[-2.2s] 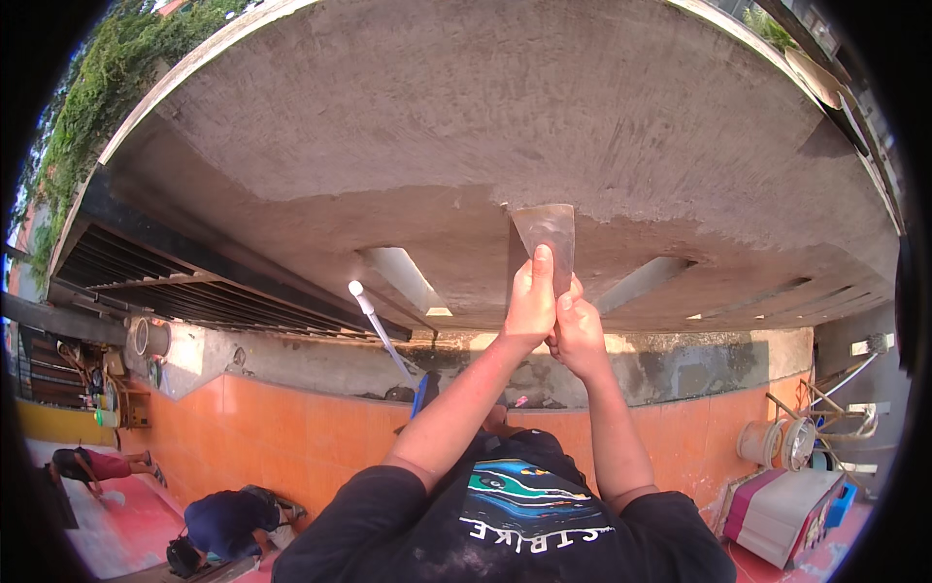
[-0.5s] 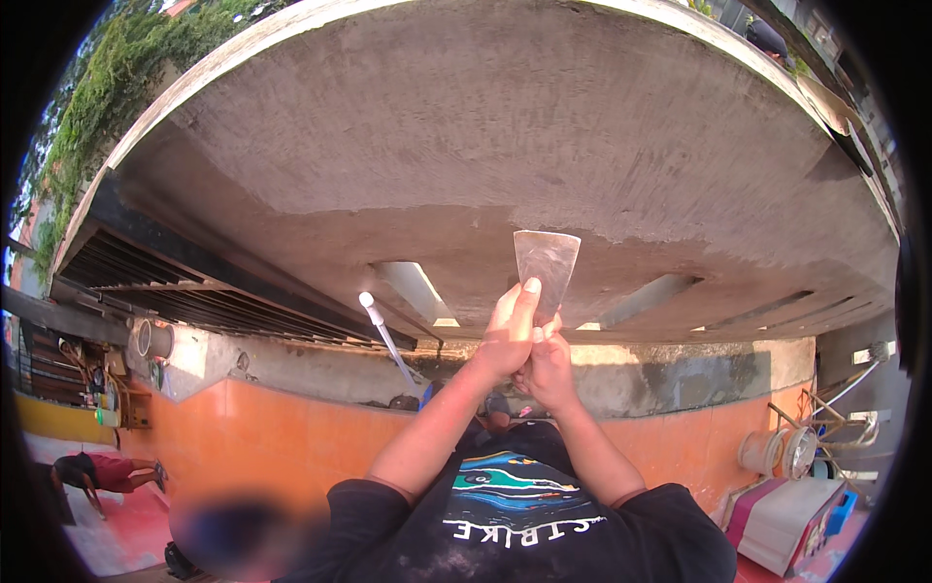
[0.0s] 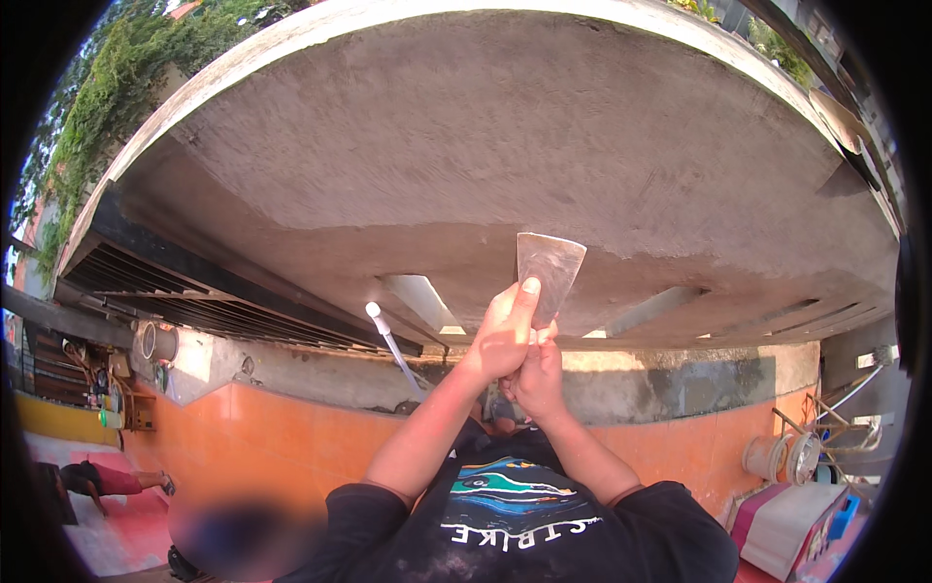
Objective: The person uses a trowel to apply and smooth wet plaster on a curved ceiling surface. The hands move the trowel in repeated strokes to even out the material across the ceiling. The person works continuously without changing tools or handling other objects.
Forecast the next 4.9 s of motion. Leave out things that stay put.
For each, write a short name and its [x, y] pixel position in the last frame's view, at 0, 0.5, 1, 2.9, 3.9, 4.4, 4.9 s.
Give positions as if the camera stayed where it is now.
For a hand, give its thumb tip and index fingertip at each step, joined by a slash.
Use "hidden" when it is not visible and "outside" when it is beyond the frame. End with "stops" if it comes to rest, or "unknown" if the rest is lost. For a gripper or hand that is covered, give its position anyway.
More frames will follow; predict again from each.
metal scraper trowel with wooden handle: [548, 274] [553, 275] [548, 252] [571, 204] [581, 204] [554, 205] [557, 263]
left hand: [532, 269]/[551, 301] [540, 280]/[561, 311] [533, 249]/[555, 289] [555, 217]/[582, 262] [563, 208]/[594, 259] [537, 209]/[571, 261] [545, 267]/[564, 306]
right hand: [529, 327]/[513, 344] [543, 342]/[524, 351] [535, 313]/[509, 329] [567, 288]/[531, 307] [566, 290]/[549, 314] [553, 284]/[530, 312] [548, 331]/[530, 352]

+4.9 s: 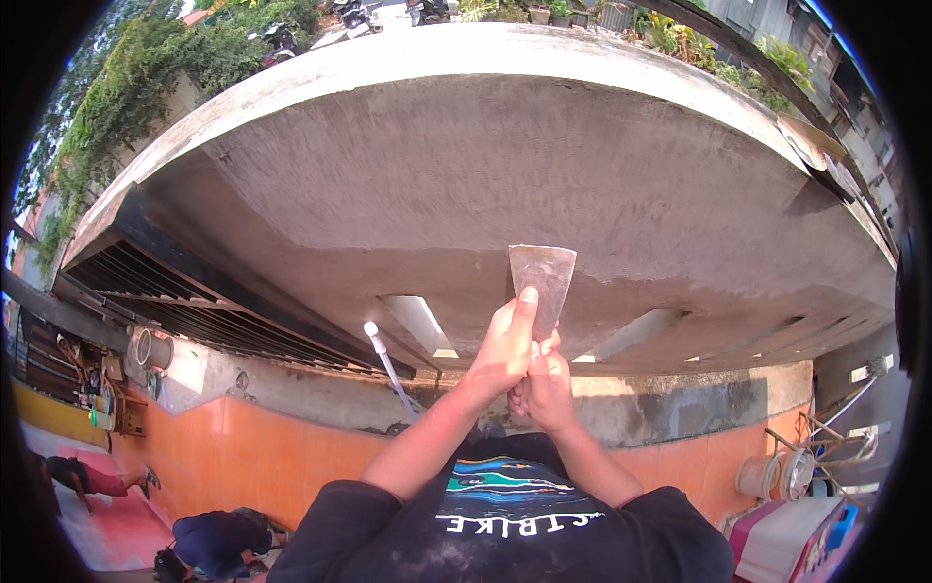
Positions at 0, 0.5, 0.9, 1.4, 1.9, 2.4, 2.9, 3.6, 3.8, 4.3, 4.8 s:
metal scraper trowel with wooden handle: [542, 286] [543, 300] [547, 296] [590, 186] [545, 280] [548, 295] [562, 222] [573, 223] [544, 299] [545, 254] [538, 294]
left hand: [530, 288]/[549, 325] [530, 298]/[552, 333] [534, 294]/[552, 330] [558, 213]/[588, 255] [537, 276]/[555, 312] [535, 297]/[554, 331] [538, 240]/[563, 281] [543, 239]/[571, 284] [532, 290]/[554, 328] [526, 251]/[557, 292] [521, 297]/[545, 330]
right hand: [533, 348]/[517, 368] [534, 365]/[521, 376] [541, 363]/[519, 374] [568, 296]/[552, 306] [538, 342]/[526, 349] [538, 362]/[519, 369] [548, 318]/[523, 323] [557, 319]/[532, 327] [537, 359]/[518, 366] [540, 326]/[526, 337] [535, 359]/[513, 370]

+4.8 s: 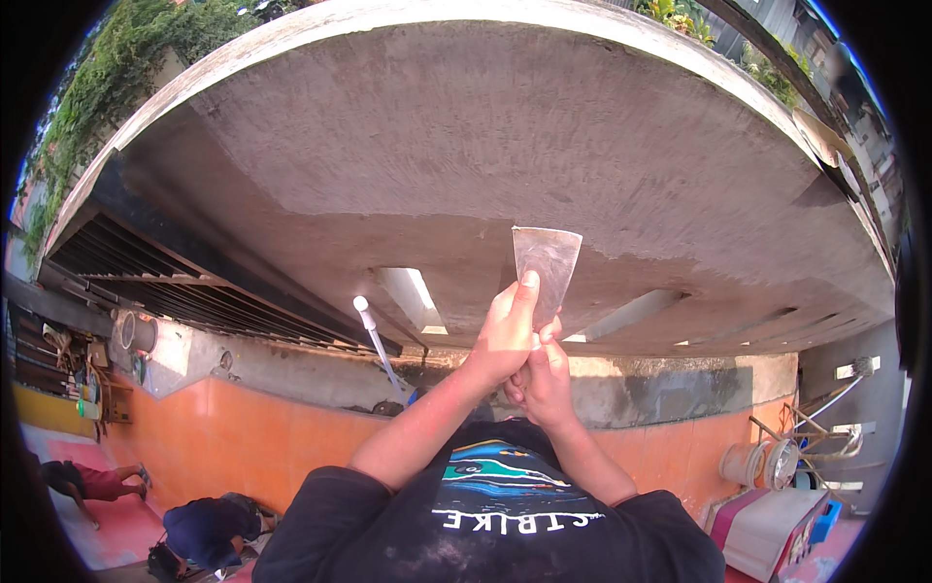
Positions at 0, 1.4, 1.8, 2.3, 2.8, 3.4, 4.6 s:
metal scraper trowel with wooden handle: [545, 268] [574, 234] [540, 250] [547, 261] [559, 255] [593, 163] [539, 270]
left hand: [530, 270]/[551, 306] [557, 232]/[581, 277] [534, 241]/[554, 283] [533, 260]/[553, 302] [549, 252]/[568, 293] [561, 183]/[587, 237] [529, 263]/[546, 303]
right hand: [540, 336]/[516, 348] [560, 311]/[527, 321] [535, 311]/[514, 326] [535, 328]/[513, 338] [547, 321]/[519, 329] [580, 269]/[543, 278] [522, 327]/[509, 346]

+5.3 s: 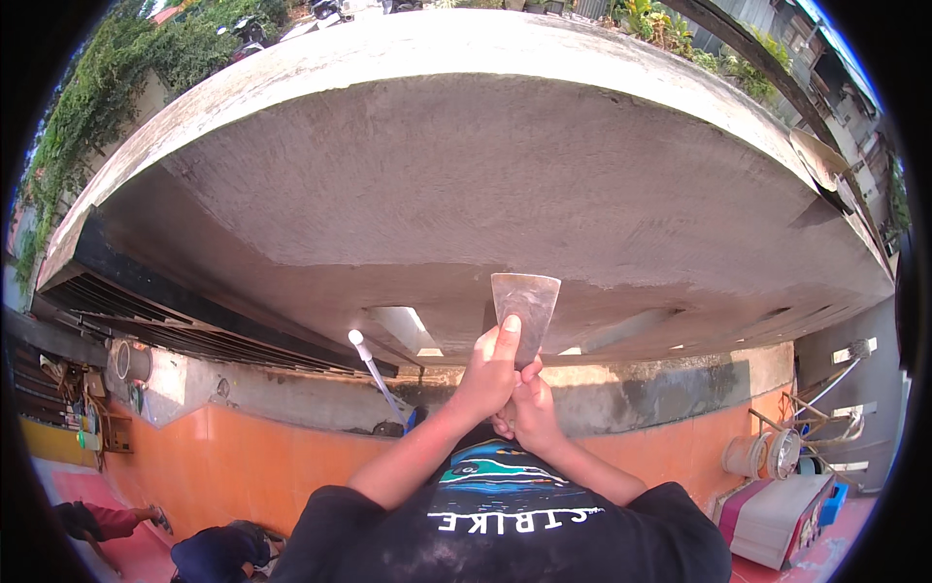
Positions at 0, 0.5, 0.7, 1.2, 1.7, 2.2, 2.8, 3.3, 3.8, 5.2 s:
metal scraper trowel with wooden handle: [524, 312] [520, 336] [531, 349] [552, 360] [561, 344] [569, 320] [574, 320] [592, 296] [565, 307] [558, 318]
left hand: [513, 319]/[533, 347] [521, 352]/[545, 356] [531, 369]/[550, 378] [550, 405]/[556, 399] [550, 354]/[565, 372] [564, 334]/[572, 367] [572, 333]/[580, 370] [585, 318]/[584, 360] [562, 321]/[567, 359] [562, 328]/[559, 363]
right hand: [516, 374]/[505, 391] [508, 403]/[489, 411] [507, 416]/[487, 414] [519, 430]/[493, 418] [538, 403]/[517, 399] [547, 386]/[538, 392] [561, 384]/[543, 392] [566, 369]/[551, 378] [543, 368]/[534, 376] [537, 372]/[527, 381]

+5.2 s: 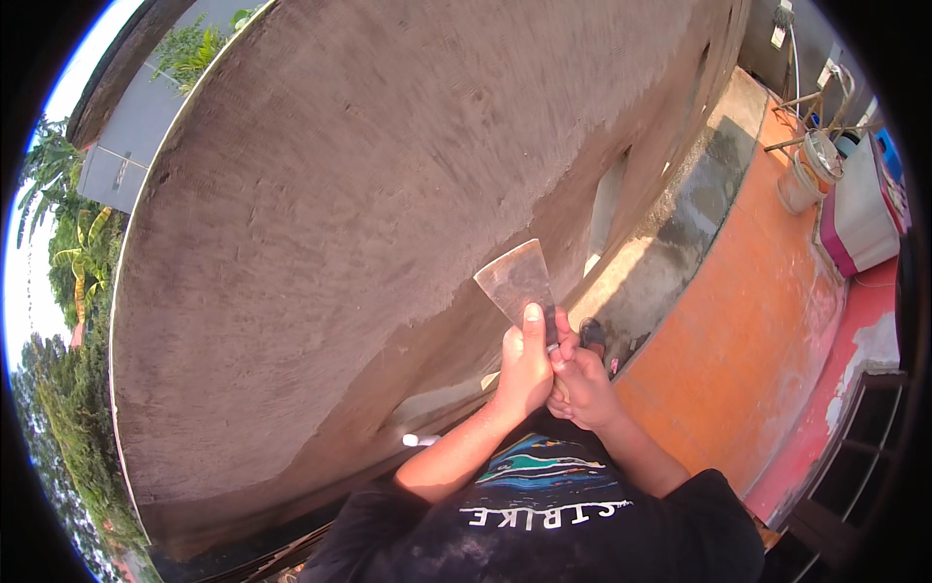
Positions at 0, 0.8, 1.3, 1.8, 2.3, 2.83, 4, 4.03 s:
metal scraper trowel with wooden handle: [521, 289] [515, 274] [520, 290] [527, 265] [508, 256] [519, 291] [525, 295] [523, 298]
left hand: [530, 299]/[564, 325] [522, 292]/[560, 317] [528, 310]/[565, 335] [535, 283]/[574, 313] [519, 280]/[562, 309] [530, 301]/[565, 332] stops

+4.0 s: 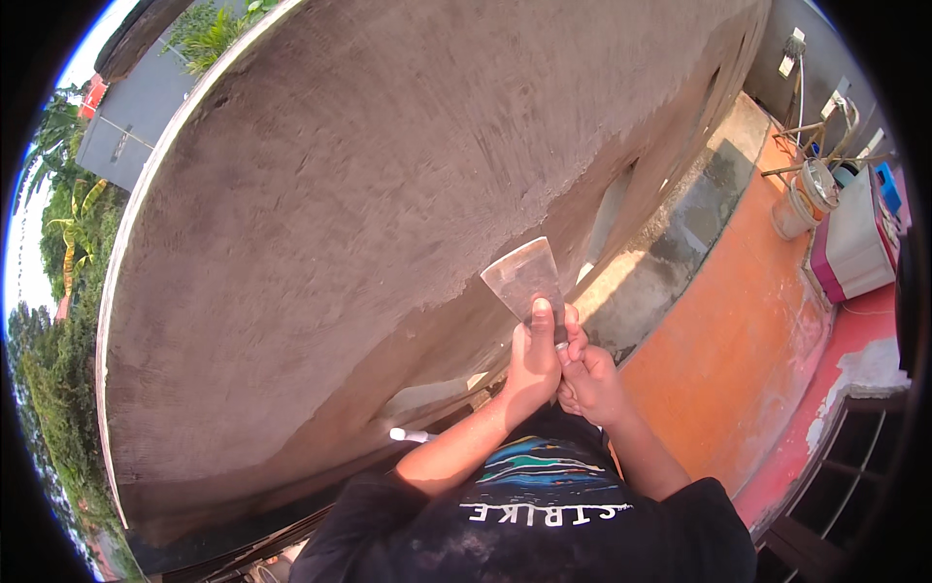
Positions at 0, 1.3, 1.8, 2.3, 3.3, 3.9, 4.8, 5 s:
metal scraper trowel with wooden handle: [529, 286] [532, 268] [524, 268] [524, 278] [522, 286] [523, 285] [505, 253] [512, 249]
left hand: [540, 291]/[572, 326] [541, 283]/[578, 314] [536, 277]/[570, 308] [531, 289]/[567, 320] [526, 283]/[556, 323] [531, 292]/[564, 328] [509, 268]/[551, 303] [523, 263]/[563, 304]
right hand: [562, 353]/[561, 371] [571, 337]/[567, 361] [563, 328]/[553, 353] [561, 341]/[558, 364] [543, 344]/[532, 364] [553, 350]/[549, 367] [542, 328]/[544, 353] [550, 325]/[552, 351]

